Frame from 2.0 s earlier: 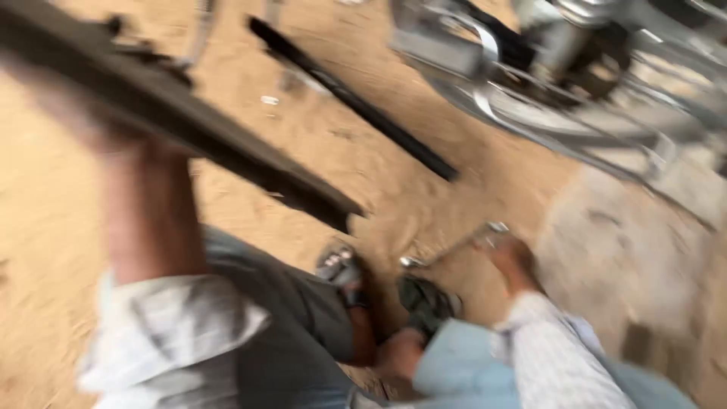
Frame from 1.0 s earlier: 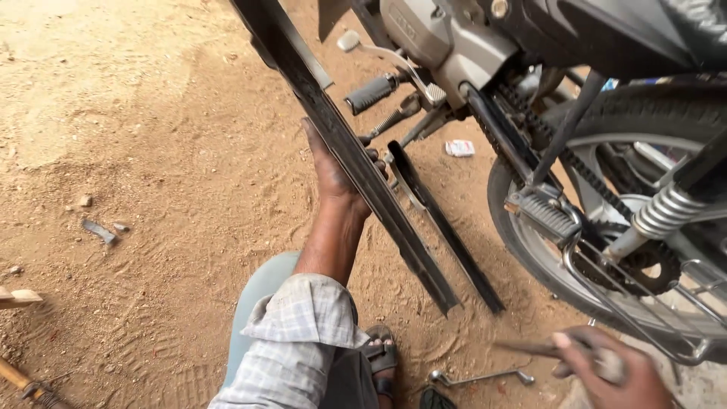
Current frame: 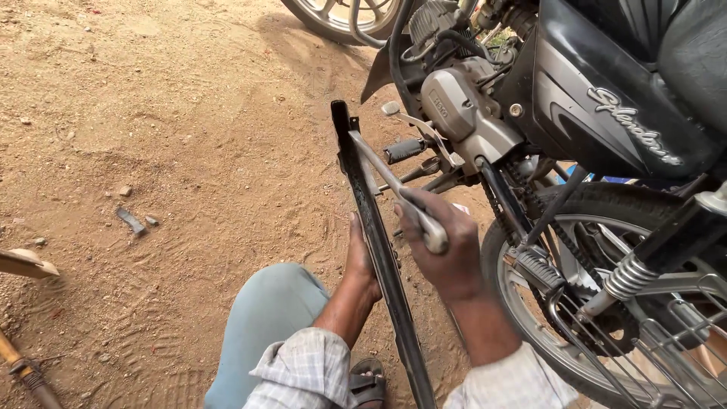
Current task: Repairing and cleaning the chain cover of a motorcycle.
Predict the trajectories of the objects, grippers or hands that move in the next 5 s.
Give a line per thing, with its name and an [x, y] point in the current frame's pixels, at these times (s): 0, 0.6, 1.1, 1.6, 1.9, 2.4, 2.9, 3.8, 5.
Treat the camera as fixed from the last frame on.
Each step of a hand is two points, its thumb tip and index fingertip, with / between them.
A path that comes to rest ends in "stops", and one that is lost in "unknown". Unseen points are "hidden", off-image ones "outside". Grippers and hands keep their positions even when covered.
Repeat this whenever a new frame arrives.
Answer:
grey metal chain cover half: [375, 239] [373, 258] [371, 253] [375, 267] [383, 278] [383, 284] [380, 284] [317, 246] [327, 229]
long flat-tipped steel lever: [395, 187] [389, 232] [384, 264] [373, 238] [372, 211] [369, 217] [369, 215] [440, 279] [472, 288]
left hand: [350, 213]/[385, 229] [342, 227]/[368, 232] [339, 229]/[371, 235] [350, 240]/[388, 242] [360, 252]/[389, 250] [358, 255]/[386, 267] [354, 253]/[384, 264] [287, 223]/[312, 218] [290, 202]/[321, 202]
right hand: [400, 210]/[405, 191] [400, 253]/[398, 235] [384, 277]/[387, 260] [375, 251]/[379, 238] [370, 223]/[375, 213] [369, 233]/[374, 220] [367, 236]/[373, 220] [450, 304]/[452, 292] [513, 298]/[496, 294]

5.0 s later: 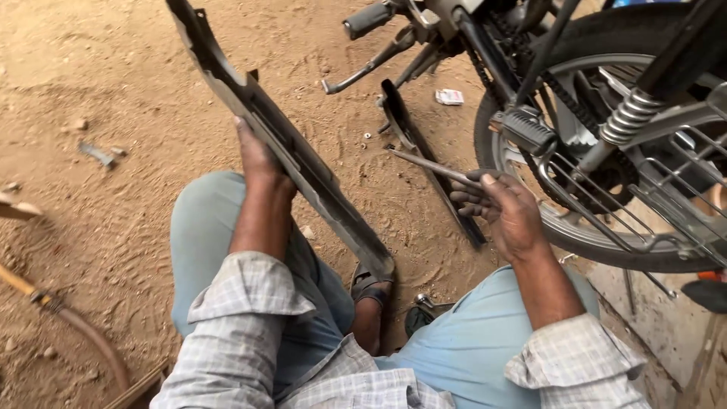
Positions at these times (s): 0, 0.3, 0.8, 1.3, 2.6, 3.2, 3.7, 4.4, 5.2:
grey metal chain cover half: [284, 142] [261, 129] [277, 132] [291, 142] [286, 140] [286, 143] [294, 125] [305, 141] [252, 12]
long flat-tipped steel lever: [445, 173] [440, 179] [457, 181] [468, 170] [437, 157] [498, 204] [440, 187] [430, 158] [423, 184]
left hand: [232, 117]/[269, 112] [221, 112]/[256, 107] [247, 119]/[280, 114] [260, 122]/[294, 122] [253, 118]/[287, 123] [250, 115]/[287, 123] [265, 108]/[308, 123] [243, 93]/[267, 78] [234, 51]/[215, 42]
right hand: [489, 174]/[472, 175] [490, 191]/[474, 187] [481, 215]/[473, 203] [465, 180]/[465, 185] [457, 193]/[455, 195] [502, 217]/[493, 222] [473, 243]/[468, 226] [463, 216]/[462, 195] [443, 226]/[441, 211]

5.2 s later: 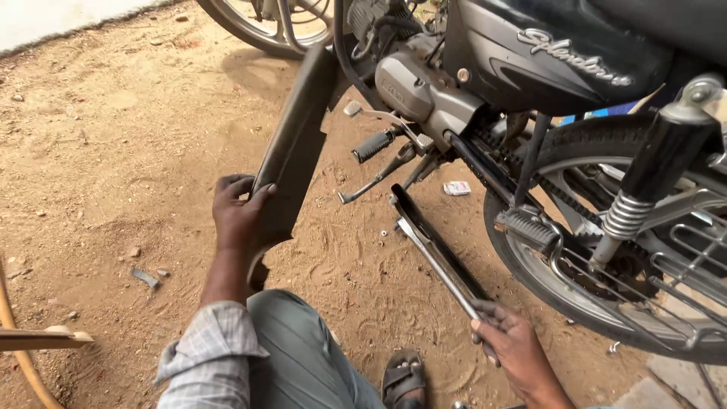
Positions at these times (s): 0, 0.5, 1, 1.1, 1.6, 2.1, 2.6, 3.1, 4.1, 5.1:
grey metal chain cover half: [290, 159] [255, 194] [293, 200] [291, 200] [275, 209] [267, 208] [252, 213] [251, 212] [273, 194] [300, 200]
long flat-tipped steel lever: [449, 284] [462, 315] [440, 349] [433, 346] [426, 342] [423, 336] [422, 329] [431, 332] [338, 267] [347, 262]
left hand: [276, 189]/[261, 183] [230, 194]/[272, 193] [256, 192]/[289, 182] [255, 194]/[292, 184] [247, 199]/[283, 197] [248, 199]/[284, 206] [255, 199]/[280, 205] [244, 207]/[282, 206] [280, 203]/[312, 211] [292, 201]/[322, 216]
right hand: [475, 328]/[472, 311] [510, 374]/[507, 348] [480, 398]/[475, 369] [470, 391]/[465, 363] [459, 383]/[451, 356] [455, 380]/[451, 351] [443, 368]/[440, 342] [454, 372]/[449, 343] [371, 333]/[370, 298] [377, 322]/[376, 291]

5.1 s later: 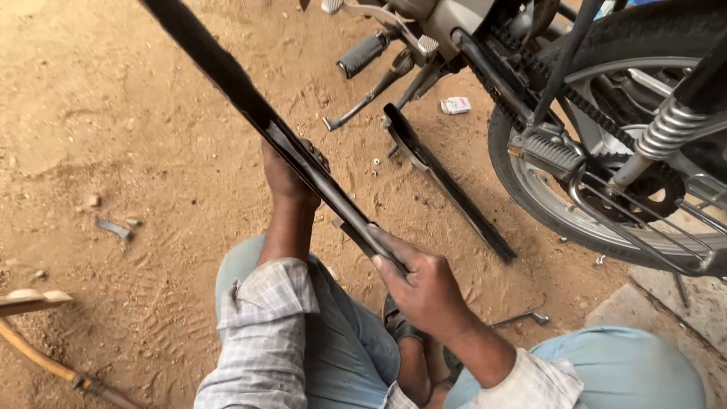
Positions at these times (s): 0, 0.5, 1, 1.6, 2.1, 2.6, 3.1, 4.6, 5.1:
grey metal chain cover half: [267, 125] [256, 122] [262, 128] [190, 117] [232, 105] [254, 101] [345, 139] [372, 144] [372, 144]
long flat-tipped steel lever: [335, 199] [315, 190] [328, 203] [445, 246] [498, 197] [471, 175] [519, 228] [515, 223] [459, 262]
dark green rag: [458, 347] [458, 347] [458, 347] [458, 347] [458, 347] [458, 347] [458, 347] [469, 185] [411, 178]
left hand: [257, 128]/[297, 143] [258, 135]/[298, 151] [258, 133]/[286, 142] [176, 137]/[170, 119] [207, 133]/[174, 117] [222, 125]/[251, 134] [328, 134]/[339, 141] [444, 171]/[456, 171] [404, 163]/[394, 165]
right hand: [376, 261]/[372, 227] [353, 254]/[349, 215] [369, 264]/[365, 230] [475, 291]/[474, 271] [478, 199]/[479, 197] [487, 204]/[490, 204] [546, 264]/[543, 259] [539, 277]/[539, 266] [482, 315]/[482, 295]

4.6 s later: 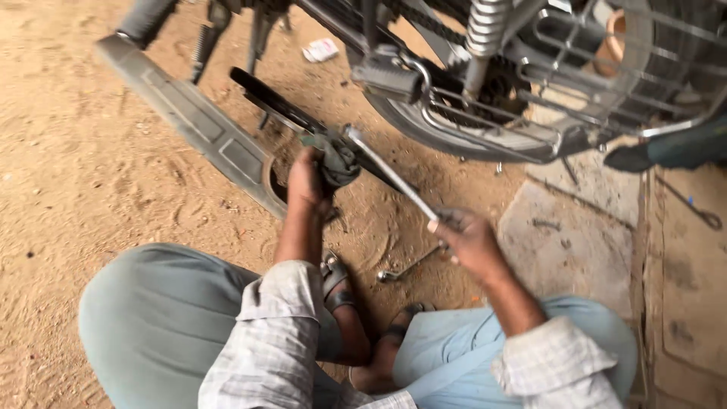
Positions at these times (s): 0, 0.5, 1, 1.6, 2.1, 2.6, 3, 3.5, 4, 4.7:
grey metal chain cover half: [204, 131] [204, 131] [204, 131] [204, 131] [204, 131] [221, 123] [203, 143] outside outside [81, 196]
long flat-tipped steel lever: [398, 182] [347, 240] [387, 221] [399, 209] [416, 243] hidden hidden hidden hidden hidden
dark green rag: [333, 158] [276, 166] [292, 185] [202, 136] [269, 136] [360, 199] [331, 193] [153, 171] [233, 222] [232, 199]
left hand: [316, 147]/[330, 144] [276, 149]/[267, 154] [282, 148]/[305, 154] [185, 109]/[202, 117] [292, 151]/[281, 158] [269, 155]/[251, 172] [230, 162]/[222, 170] [115, 124]/[119, 117] [91, 158]/[95, 156] [105, 175]/[117, 173]
right hand: [430, 228]/[430, 216] [379, 286]/[378, 265] [439, 279]/[434, 259] [468, 245]/[455, 231] [447, 258]/[449, 254] [373, 216]/[370, 203] [348, 196]/[344, 177] [208, 174]/[199, 143] [268, 212]/[256, 192] [290, 196]/[297, 175]

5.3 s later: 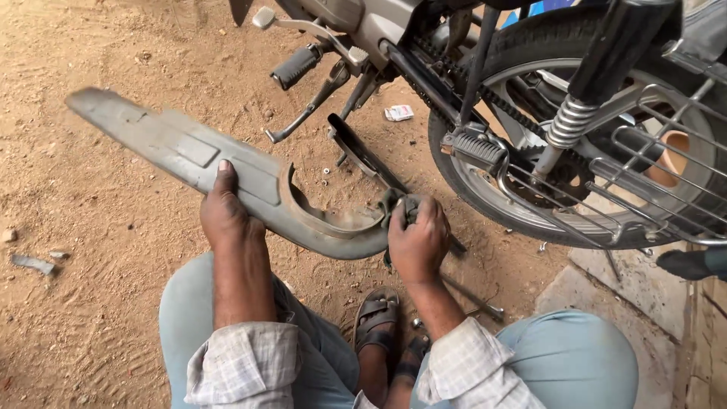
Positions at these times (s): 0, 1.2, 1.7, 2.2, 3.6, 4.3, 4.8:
grey metal chain cover half: [227, 173] [215, 189] [226, 160] [263, 203] [206, 149] [305, 156] [345, 180]
dark green rag: [404, 216] [386, 187] [425, 201] [328, 289] [441, 211] [302, 177] [328, 166]
left hand: [225, 164]/[232, 162] [238, 176]/[235, 175] [212, 160]/[252, 146] [209, 178]/[282, 142] [217, 163]/[255, 140] [282, 184]/[326, 165] [343, 200]/[344, 189]
right hand: [400, 203]/[413, 199] [384, 214]/[374, 201] [442, 193]/[418, 176] [339, 289]/[323, 260] [451, 212]/[458, 191] [323, 198]/[299, 180] [354, 161]/[333, 150]

